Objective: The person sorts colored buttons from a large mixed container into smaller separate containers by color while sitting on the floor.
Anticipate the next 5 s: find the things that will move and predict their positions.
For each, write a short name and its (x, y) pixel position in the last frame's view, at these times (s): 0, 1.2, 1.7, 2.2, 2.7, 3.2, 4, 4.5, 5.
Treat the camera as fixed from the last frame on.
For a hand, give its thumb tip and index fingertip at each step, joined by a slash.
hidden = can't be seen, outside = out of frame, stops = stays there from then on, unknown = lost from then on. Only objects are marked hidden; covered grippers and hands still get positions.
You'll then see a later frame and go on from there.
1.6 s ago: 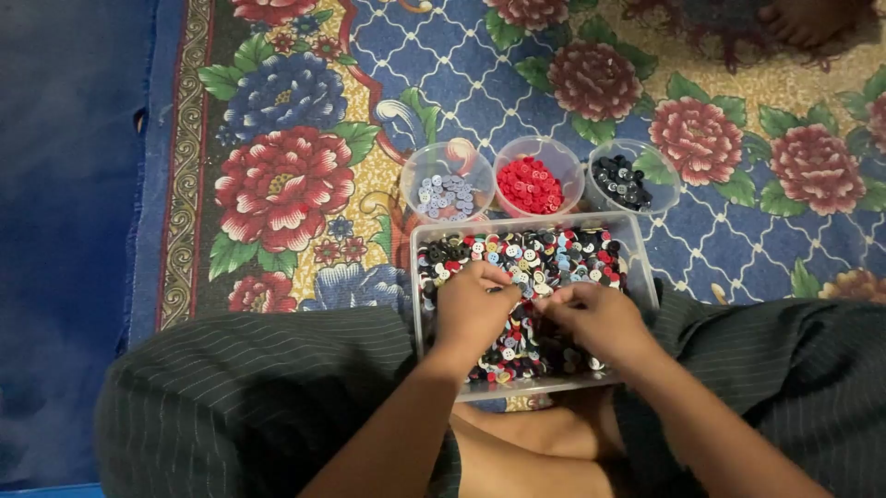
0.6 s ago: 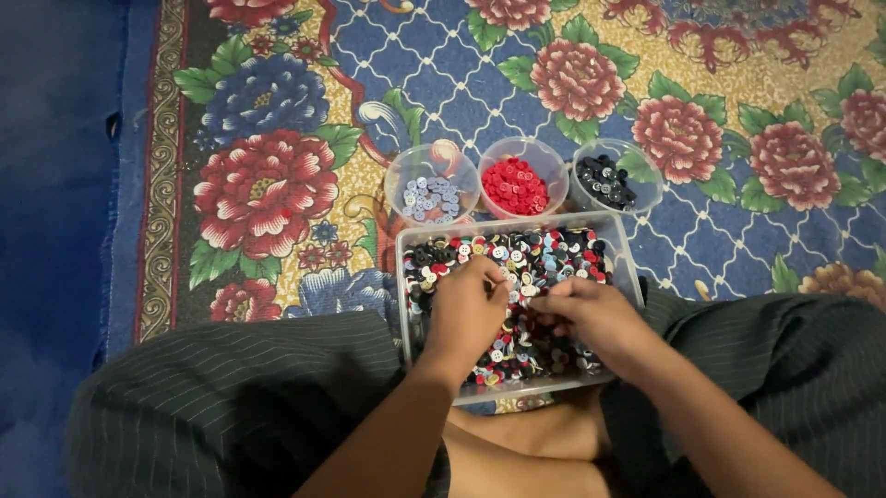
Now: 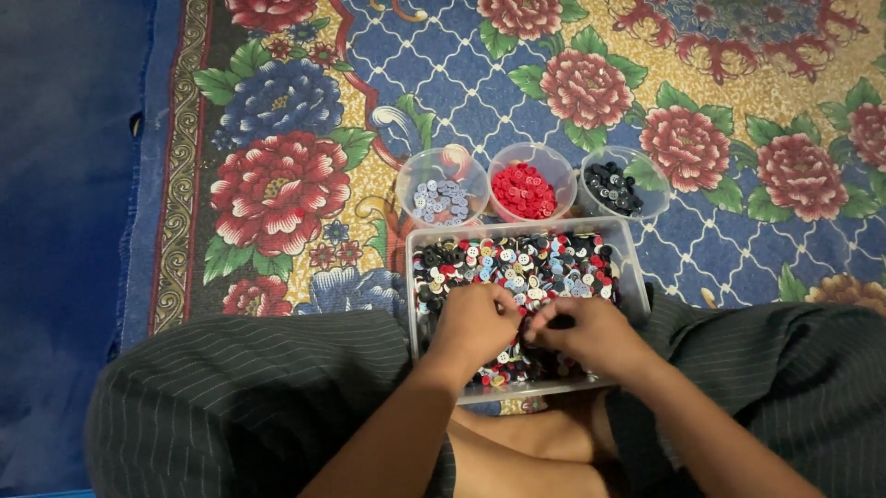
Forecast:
handful of black buttons: hidden hidden hidden (576, 300) hidden hidden (581, 321) (582, 322) hidden
left hand: (510, 315)/(514, 315) (518, 303)/(522, 299) (508, 289)/(510, 304) (516, 297)/(509, 305) (508, 318)/(500, 313) (511, 319)/(501, 318) (524, 298)/(536, 291) (523, 294)/(530, 295) (527, 317)/(515, 318)
right hand: (532, 341)/(532, 333) (545, 359)/(530, 358) (556, 335)/(538, 338) (575, 290)/(557, 274) (537, 327)/(545, 325) (517, 324)/(537, 318) (569, 297)/(565, 305) (572, 292)/(560, 300) (535, 352)/(547, 341)

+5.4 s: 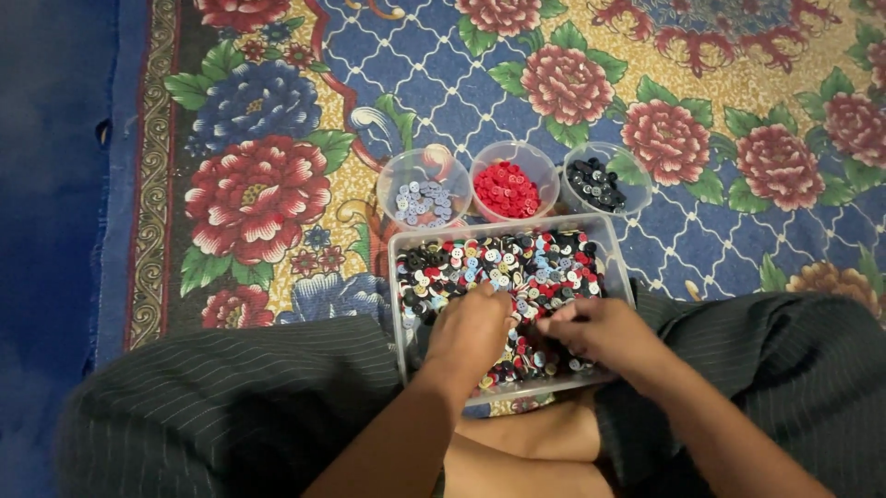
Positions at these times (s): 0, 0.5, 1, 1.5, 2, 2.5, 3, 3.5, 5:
handful of black buttons: hidden hidden hidden (585, 322) (585, 341) (582, 339) (579, 336) (576, 333) hidden
left hand: (509, 320)/(500, 317) (529, 295)/(520, 304) (524, 305)/(519, 303) (520, 341)/(517, 336) (517, 332)/(520, 330) (518, 306)/(515, 307) (520, 308)/(519, 310) (522, 346)/(516, 351) (504, 303)/(509, 308)
right hand: (551, 330)/(555, 335) (548, 325)/(550, 324) (544, 320)/(547, 323) (571, 306)/(570, 302) (566, 326)/(556, 327) (533, 377)/(553, 369) (549, 365)/(545, 361) (574, 324)/(564, 323) (522, 364)/(522, 354)

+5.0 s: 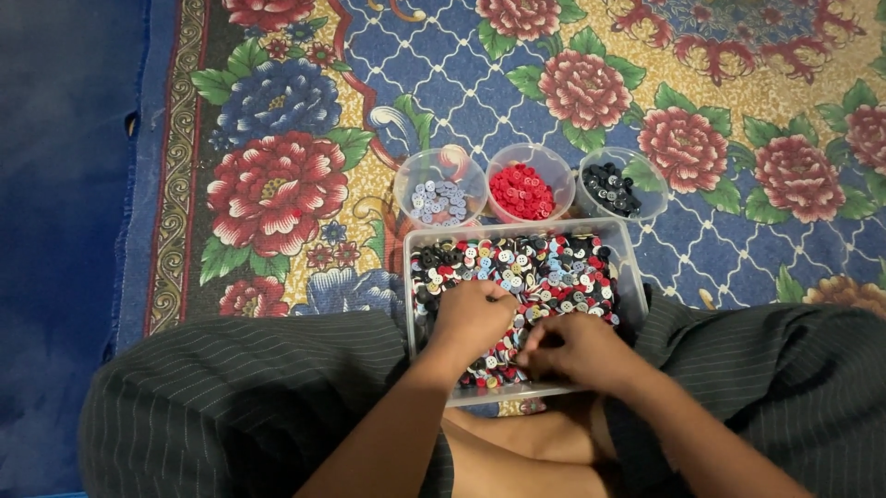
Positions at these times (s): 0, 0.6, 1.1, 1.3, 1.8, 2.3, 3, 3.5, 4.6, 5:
left hand: (509, 305)/(514, 310) (622, 212)/(616, 223) (635, 145)/(628, 135) (617, 171)/(617, 171) (506, 350)/(502, 313) (492, 350)/(504, 325) (514, 332)/(502, 316) (493, 312)/(458, 267) (496, 305)/(476, 271) (505, 380)/(462, 313)
right hand: (526, 366)/(526, 357) (635, 209)/(637, 210) (688, 151)/(670, 138) (687, 196)/(677, 187) (531, 349)/(528, 303) (539, 369)/(524, 319) (552, 341)/(537, 313) (557, 318)/(578, 272) (558, 317)/(560, 277) (543, 376)/(568, 298)

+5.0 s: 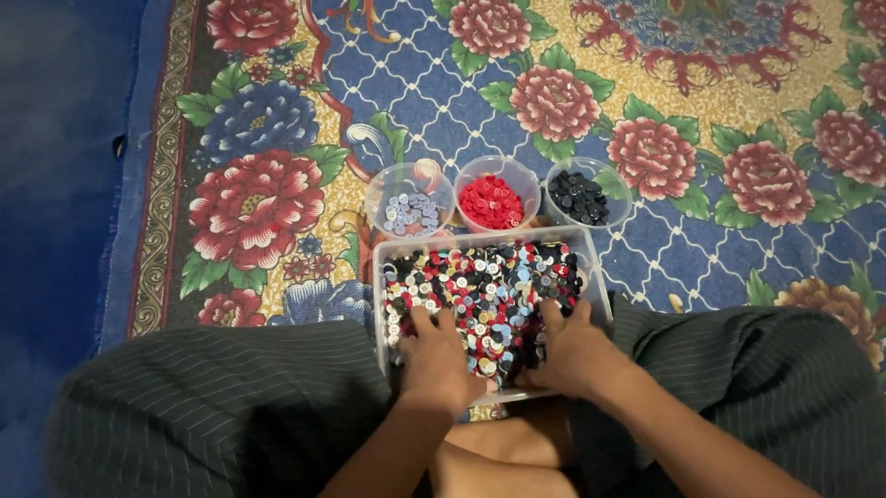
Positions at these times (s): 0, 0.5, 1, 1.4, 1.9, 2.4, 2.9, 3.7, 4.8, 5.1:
scoop of mixed colored buttons: hidden (502, 319) (509, 283) (504, 285) (498, 287) hidden hidden hidden hidden hidden
left hand: (486, 386)/(445, 320) (487, 361)/(469, 324) (482, 315)/(474, 270) (477, 284)/(419, 256) (493, 301)/(487, 278) (485, 333)/(496, 309) (504, 344)/(505, 318) (514, 327)/(500, 318) (478, 331)/(477, 330) (484, 328)/(485, 321)
right hand: (526, 382)/(551, 304) (513, 352)/(528, 324) (536, 311)/(536, 276) (521, 287)/(545, 254) (507, 306)/(506, 275) (525, 337)/(509, 318) (539, 337)/(532, 316) (542, 324)/(538, 303) (539, 325)/(540, 310) (522, 323)/(527, 311)

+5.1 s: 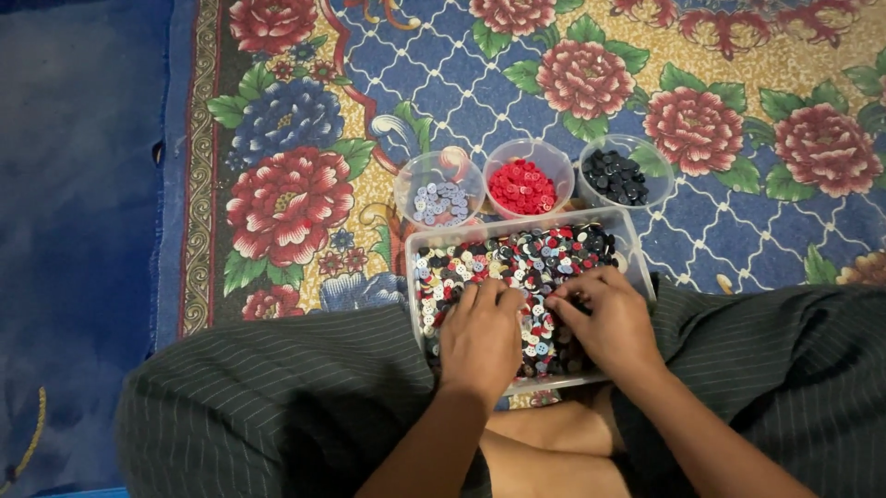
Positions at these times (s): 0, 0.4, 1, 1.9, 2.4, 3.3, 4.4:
left hand: (516, 315)/(518, 308) (522, 311)/(519, 305) (529, 299)/(527, 291) (514, 289)/(510, 278) (516, 291)/(513, 298) (540, 324)/(544, 319) (542, 314)/(537, 315)
right hand: (555, 310)/(560, 297) (568, 296)/(572, 290) (559, 314)/(565, 311) (576, 301)/(576, 290) (579, 320)/(585, 315) (583, 307)/(580, 299) (567, 329)/(568, 321)

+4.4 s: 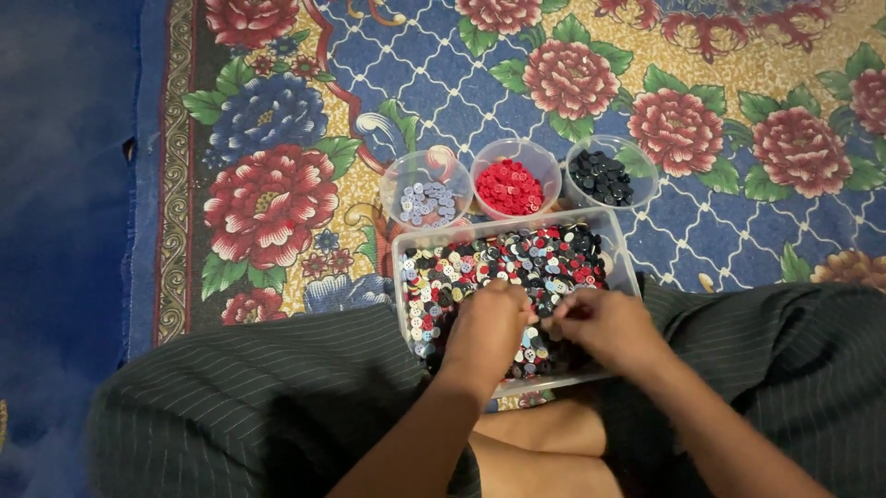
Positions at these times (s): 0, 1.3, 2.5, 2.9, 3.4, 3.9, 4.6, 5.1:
left hand: (530, 315)/(524, 316) (498, 299)/(509, 298) (504, 294)/(518, 303) (493, 299)/(502, 286) (484, 279)/(493, 267) (508, 303)/(514, 298) (515, 300)/(516, 295) (511, 297)/(510, 304)
right hand: (555, 329)/(555, 321) (549, 320)/(558, 321) (551, 309)/(551, 301) (540, 310)/(544, 300) (535, 318)/(540, 301) (564, 305)/(575, 305) (541, 312)/(544, 309) (569, 305)/(565, 303)

